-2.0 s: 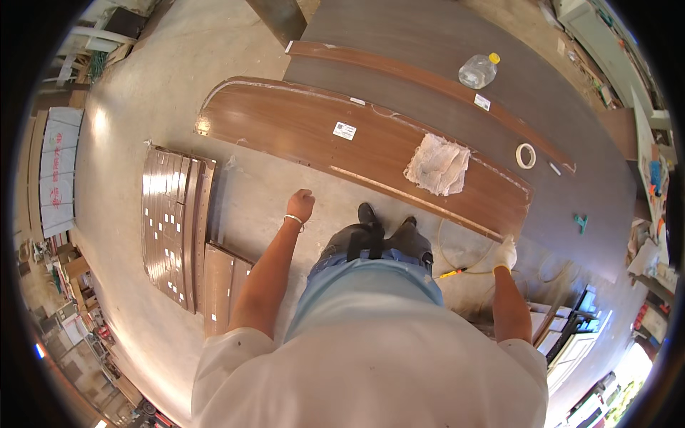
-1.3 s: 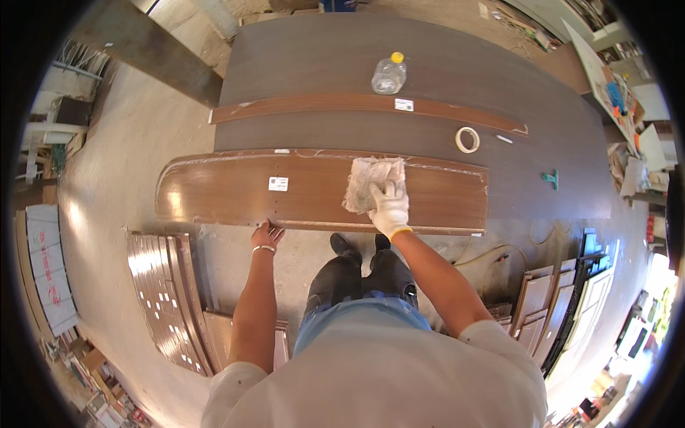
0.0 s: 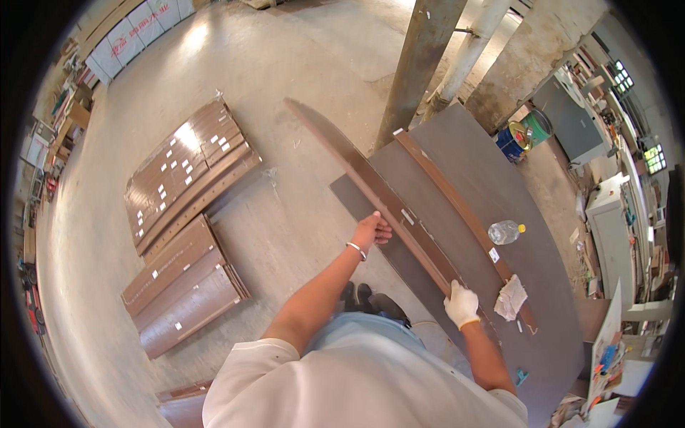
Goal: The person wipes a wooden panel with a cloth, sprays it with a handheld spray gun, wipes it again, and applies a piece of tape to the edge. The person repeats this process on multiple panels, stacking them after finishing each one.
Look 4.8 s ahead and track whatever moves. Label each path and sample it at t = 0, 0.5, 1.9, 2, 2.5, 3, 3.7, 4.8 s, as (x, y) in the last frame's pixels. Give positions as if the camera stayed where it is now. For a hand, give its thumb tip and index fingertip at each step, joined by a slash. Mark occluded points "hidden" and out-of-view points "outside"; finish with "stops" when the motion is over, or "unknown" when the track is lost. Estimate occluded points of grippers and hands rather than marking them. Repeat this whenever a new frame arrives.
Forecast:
long brown wooden panel: (391, 209) (422, 220) (230, 269) (219, 284) (196, 321) (194, 320) (193, 318) (191, 310)
left hand: (378, 211)/(384, 223) (408, 248)/(414, 255) (213, 287)/(219, 284) (199, 301)/(202, 299) (186, 344)/(192, 339) (187, 341)/(194, 339) (192, 333)/(195, 337) (203, 334)/(202, 336)
right hand: (447, 299)/(456, 290) (461, 287)/(468, 277) (377, 265)/(392, 270) (353, 260)/(357, 274) (254, 251)/(260, 257) (235, 254)/(240, 257) (249, 273)/(258, 272) (242, 279)/(252, 277)

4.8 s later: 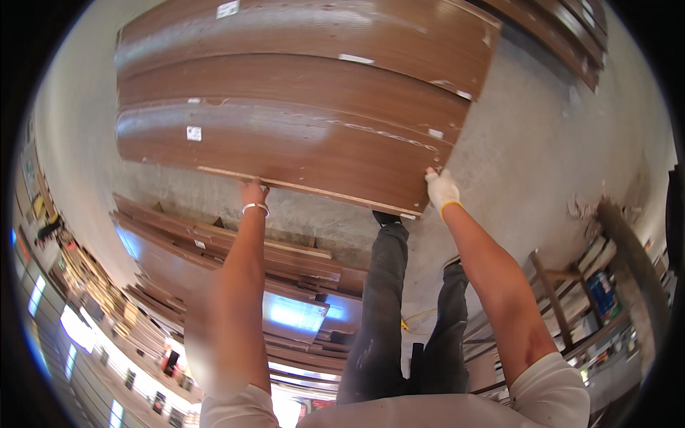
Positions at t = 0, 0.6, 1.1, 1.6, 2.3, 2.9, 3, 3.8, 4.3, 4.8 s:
long brown wooden panel: (278, 150) (307, 154) stops
pale wiping cloth: hidden hidden (515, 388) (515, 388) (515, 383) (467, 409) (465, 409) (513, 385) (502, 392) (484, 386)
narrow brown wooden strip: hidden hidden (564, 339) (564, 339) (544, 347) (509, 363) (507, 360) (531, 329) (524, 330) (531, 355)
left hand: (259, 174)/(250, 170) (391, 231)/(383, 220) (448, 341)/(448, 330) (523, 358)/(524, 353) (549, 347)/(556, 347) (542, 362)/(543, 360) (541, 360)/(541, 358) (552, 338)/(559, 338) (552, 339)/(559, 340) (537, 352)/(550, 351)
right hand: (428, 169)/(438, 173) (429, 210)/(433, 200) (485, 346)/(485, 338) (463, 374)/(464, 367) (514, 378)/(512, 378) (458, 410)/(458, 404) (455, 411)/(456, 404) (512, 380)/(517, 378) (498, 386)/(504, 385) (476, 381)/(481, 381)

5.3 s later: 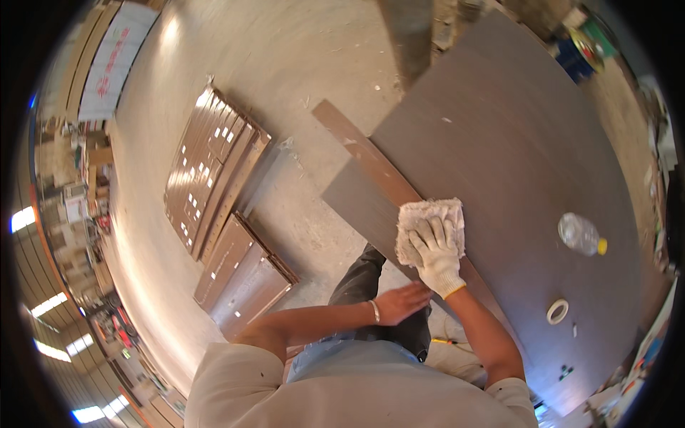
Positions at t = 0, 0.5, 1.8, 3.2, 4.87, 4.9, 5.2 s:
pale wiping cloth: (430, 227) (343, 133) (446, 310) (384, 328) (312, 278) (317, 279) (324, 293)
narrow brown wooden strip: (412, 203) (431, 203) (408, 273) (313, 318) (245, 279) (247, 279) (238, 279)
left hand: (410, 309)/(429, 297) (464, 266)/(477, 248) (373, 247)/(391, 231) (270, 334)/(275, 328) (251, 269)/(249, 263) (252, 268)/(249, 263) (269, 253)/(267, 243)
right hand: (417, 255)/(412, 231) (353, 167)/(340, 145) (433, 307)/(444, 289) (411, 320)/(411, 310) (320, 271)/(324, 267) (325, 274)/(331, 270) (331, 290)/(337, 285)

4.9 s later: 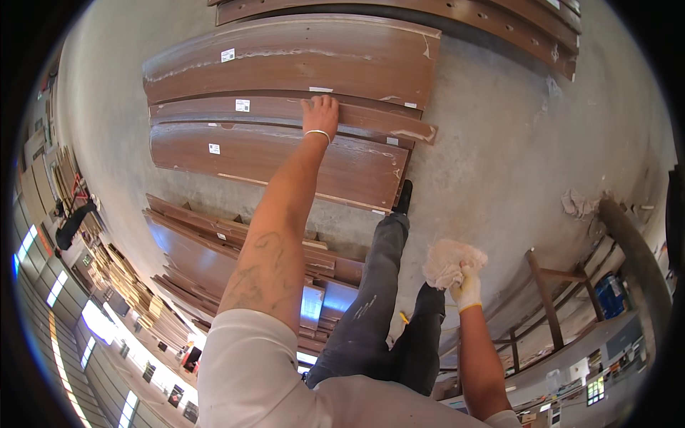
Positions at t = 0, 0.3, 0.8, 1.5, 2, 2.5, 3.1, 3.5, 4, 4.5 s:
pale wiping cloth: (452, 262) (436, 277) (419, 282) (420, 283) (423, 294) (465, 348) (467, 368) (491, 402) (437, 402) (441, 387)
narrow brown wooden strip: (289, 109) (288, 109) (285, 108) (287, 106) (264, 104) stops
left hand: (332, 114)/(334, 100) (398, 134)/(413, 121) (422, 138)/(426, 132) (406, 132)/(411, 125) (405, 186)/(403, 174) (456, 314)/(456, 302) (517, 335)/(518, 330) (521, 358)/(521, 354) (513, 365)/(512, 365) (512, 363)/(510, 363)
right hand: (462, 264)/(463, 258) (443, 278)/(446, 270) (426, 286)/(428, 281) (425, 288)/(427, 280) (424, 297)/(424, 287) (458, 339)/(457, 335) (457, 354)/(457, 355) (483, 391)/(485, 387) (432, 387)/(432, 386) (435, 371)/(435, 367)

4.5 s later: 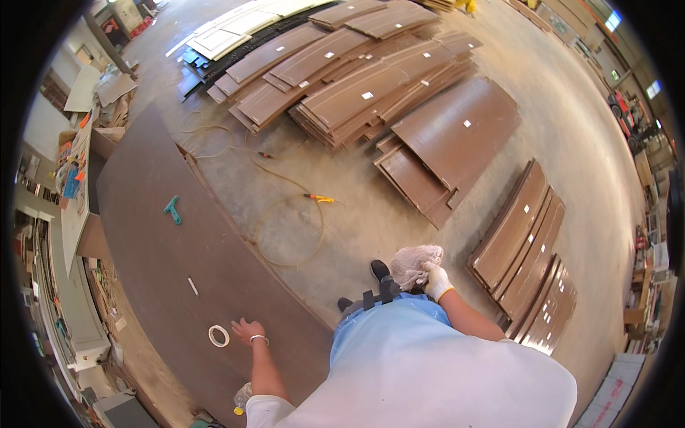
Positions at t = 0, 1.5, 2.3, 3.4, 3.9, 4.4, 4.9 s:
pale wiping cloth: (414, 264) (403, 239) (283, 333) stops
yellow air spray gun with hose: (323, 199) (323, 199) (323, 199) (373, 197) (447, 225) (470, 219) (467, 190)
left hand: (251, 324)/(242, 319) (381, 246)/(378, 247) (360, 284)/(352, 281) (370, 215)/(364, 214) (438, 251)/(437, 245) (459, 257)/(453, 263) (450, 249)/(444, 249)
right hand: (424, 261)/(421, 261) (436, 229)/(426, 226) (417, 241)/(409, 239) (381, 232)/(380, 232) (458, 239)/(450, 241) (456, 240)/(454, 238) (457, 201)/(454, 205)

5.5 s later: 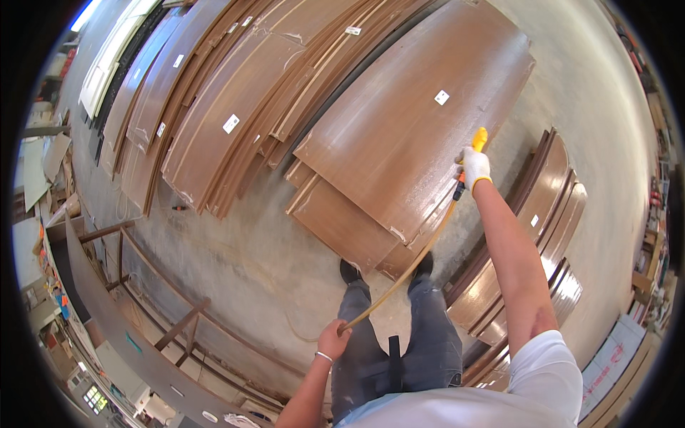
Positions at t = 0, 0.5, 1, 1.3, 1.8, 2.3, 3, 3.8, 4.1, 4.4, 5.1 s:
yellow air spray gun with hose: (477, 144) (411, 135) (435, 71) (495, 40) (506, 37) (539, 77) (470, 206) (451, 270) (436, 259) (442, 278) (442, 272)
large wide brown wooden panel: (423, 118) (423, 118) (423, 118) (423, 118) (423, 118) (423, 118) (423, 118) (427, 125) (427, 126) (432, 131) (431, 137)
left hand: (349, 331)/(346, 324) (392, 330)/(386, 324) (457, 277)/(449, 266) (458, 273)/(453, 265) (465, 260)/(462, 253) (470, 255)/(467, 249) (478, 316)/(468, 320) (381, 222)/(382, 228) (373, 225)/(380, 230) (391, 237)/(393, 242) (383, 249)/(381, 252)
right hand: (457, 149)/(454, 161) (402, 142)/(404, 159) (430, 77)/(431, 89) (485, 43)/(485, 53) (496, 41)/(497, 50) (528, 80)/(528, 88) (455, 219)/(456, 229) (445, 285)/(443, 290) (428, 274)/(434, 282) (434, 292)/(439, 301) (436, 287)/(438, 294)

